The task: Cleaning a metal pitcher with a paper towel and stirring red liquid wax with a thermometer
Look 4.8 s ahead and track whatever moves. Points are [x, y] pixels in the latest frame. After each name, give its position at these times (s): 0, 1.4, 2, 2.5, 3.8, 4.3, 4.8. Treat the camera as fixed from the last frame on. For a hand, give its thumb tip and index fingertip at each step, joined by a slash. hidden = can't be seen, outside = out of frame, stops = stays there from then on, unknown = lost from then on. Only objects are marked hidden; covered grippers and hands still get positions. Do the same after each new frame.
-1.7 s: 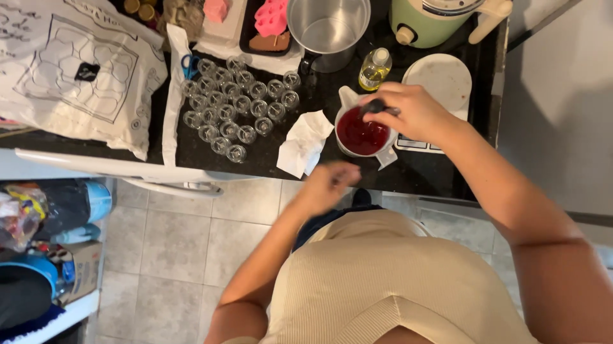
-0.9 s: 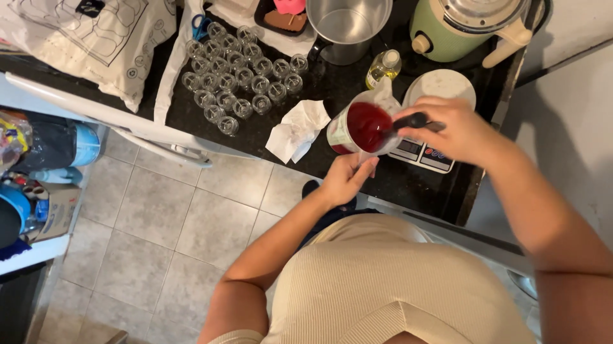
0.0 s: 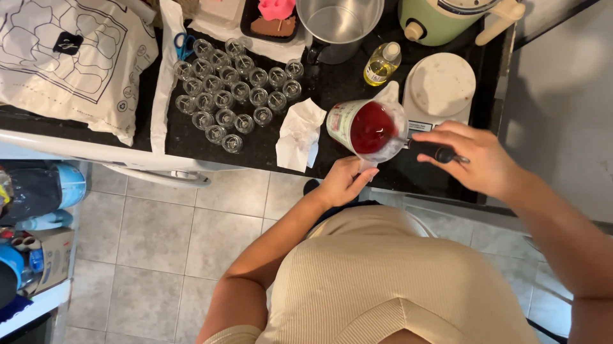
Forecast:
black probe thermometer and metal utensil bunch: [423, 148] [369, 102] [372, 114] [377, 126] [376, 117] [375, 108] [388, 101]
left hand: [374, 170]/[365, 180] [367, 160]/[346, 166] [363, 154]/[339, 153] [363, 155]/[337, 153] [368, 154]/[341, 162] stops
right hand: [421, 161]/[414, 138] [364, 115]/[363, 105] [365, 126]/[366, 117] [371, 139]/[367, 124] [368, 125]/[367, 115] [369, 121]/[369, 111] [384, 109]/[382, 99]

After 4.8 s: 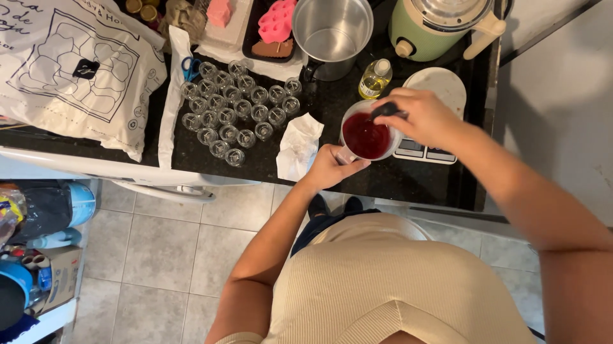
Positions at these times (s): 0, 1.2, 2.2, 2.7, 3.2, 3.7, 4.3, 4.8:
black probe thermometer and metal utensil bunch: [381, 113] [443, 69] [397, 118] [386, 104] [400, 91] [391, 117] [386, 123] [387, 125]
left hand: [365, 163]/[338, 171] [374, 155]/[360, 158] [368, 162]/[343, 171] [369, 161]/[340, 174] [370, 163]/[337, 168] [369, 162]/[341, 174] [367, 165]/[344, 171] [312, 111]/[315, 116]
right hand: [378, 120]/[375, 111] [453, 56]/[461, 60] [394, 127]/[400, 127] [376, 110]/[385, 109] [399, 88]/[409, 91] [385, 117]/[398, 118] [387, 126]/[386, 116] [386, 127]/[392, 125]

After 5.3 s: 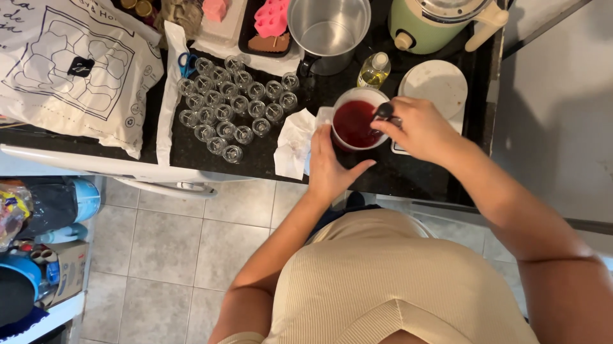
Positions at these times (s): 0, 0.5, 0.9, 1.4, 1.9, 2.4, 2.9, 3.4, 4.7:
plastic measuring jug of red wax: [361, 119] [361, 116] [370, 118] [372, 118] [374, 121] [376, 121] [376, 120] [374, 119] [361, 113]
black probe thermometer and metal utensil bunch: [379, 118] [389, 105] [402, 103] [403, 124] [405, 119] [412, 125] [407, 127] [405, 119] [393, 111]
left hand: [371, 162]/[330, 125] [382, 137]/[331, 113] [385, 143]/[346, 112] [385, 144]/[348, 113] [388, 147]/[347, 112] [388, 145]/[350, 113] [385, 145]/[350, 114] [384, 146]/[348, 113] [384, 135]/[323, 97]
right hand: [375, 124]/[383, 121] [390, 109]/[392, 108] [397, 111]/[396, 100] [401, 132]/[398, 120] [409, 129]/[400, 113] [416, 133]/[408, 119] [407, 136]/[404, 120] [405, 130]/[403, 115] [393, 115]/[389, 101]

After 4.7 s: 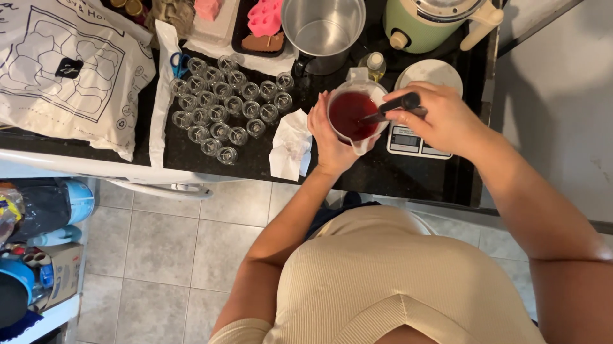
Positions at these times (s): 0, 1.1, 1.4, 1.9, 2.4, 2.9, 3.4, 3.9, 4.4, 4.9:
plastic measuring jug of red wax: [356, 113] [366, 123] [369, 123] [368, 123] [365, 124] [366, 124] [365, 124] [366, 123] [366, 122] [362, 129]
black probe thermometer and metal utensil bunch: [389, 110] [407, 140] [417, 123] [411, 144] [422, 132] [426, 128] [428, 136] [422, 142] [415, 133] [385, 113]
left hand: [379, 134]/[318, 96] [375, 154]/[346, 90] [370, 150]/[350, 90] [374, 153]/[350, 90] [368, 151]/[347, 91] [368, 151]/[348, 91] [367, 150]/[348, 91] [368, 151]/[347, 90] [370, 150]/[348, 89] [365, 166]/[339, 91]
right hand: [388, 115]/[385, 100] [416, 148]/[408, 132] [428, 138]/[418, 117] [422, 151]/[415, 135] [431, 145]/[423, 126] [437, 143]/[429, 121] [438, 146]/[429, 130] [434, 151]/[426, 135] [421, 143]/[414, 127] [383, 126]/[382, 112]

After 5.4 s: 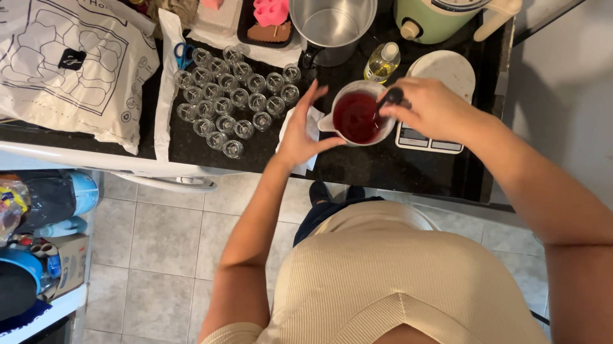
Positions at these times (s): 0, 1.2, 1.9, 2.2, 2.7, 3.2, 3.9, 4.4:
plastic measuring jug of red wax: [361, 114] [367, 119] [369, 119] [373, 120] [380, 117] stops
black probe thermometer and metal utensil bunch: [385, 105] [411, 101] [435, 132] [437, 136] [448, 130] [454, 136] [451, 131] [441, 138]
left hand: [348, 146]/[313, 81] [365, 148]/[342, 99] [364, 146]/[347, 97] [365, 148]/[346, 88] [368, 148]/[354, 81] stops
right hand: [381, 113]/[383, 109] [416, 114]/[403, 99] [449, 149]/[438, 126] [454, 151]/[442, 129] [460, 149]/[453, 125] [464, 157]/[460, 130] [459, 154]/[455, 128] [453, 157]/[446, 131]

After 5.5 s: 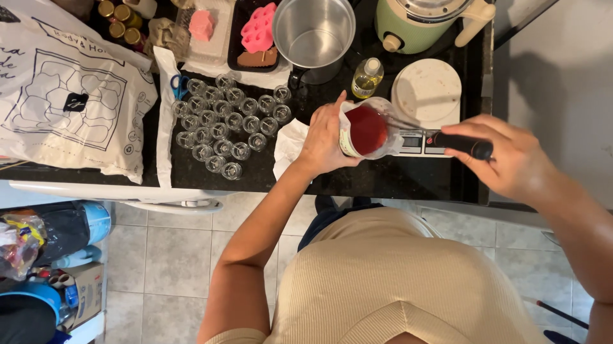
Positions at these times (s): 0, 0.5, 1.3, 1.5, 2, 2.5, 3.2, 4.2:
black probe thermometer and metal utensil bunch: [439, 139] [430, 149] [432, 148] [429, 148] [426, 143] [376, 135] [378, 121] [416, 146]
left hand: [362, 157]/[341, 94] [363, 157]/[341, 94] [361, 158]/[341, 97] [361, 157]/[340, 97] [360, 157]/[339, 97] [363, 160]/[326, 106] stops
right hand: [449, 158]/[444, 133] [445, 163]/[436, 141] [444, 165]/[437, 141] [442, 163]/[436, 140] [435, 158]/[429, 136] [375, 143]/[373, 130] [380, 133]/[378, 121] [427, 154]/[424, 139]

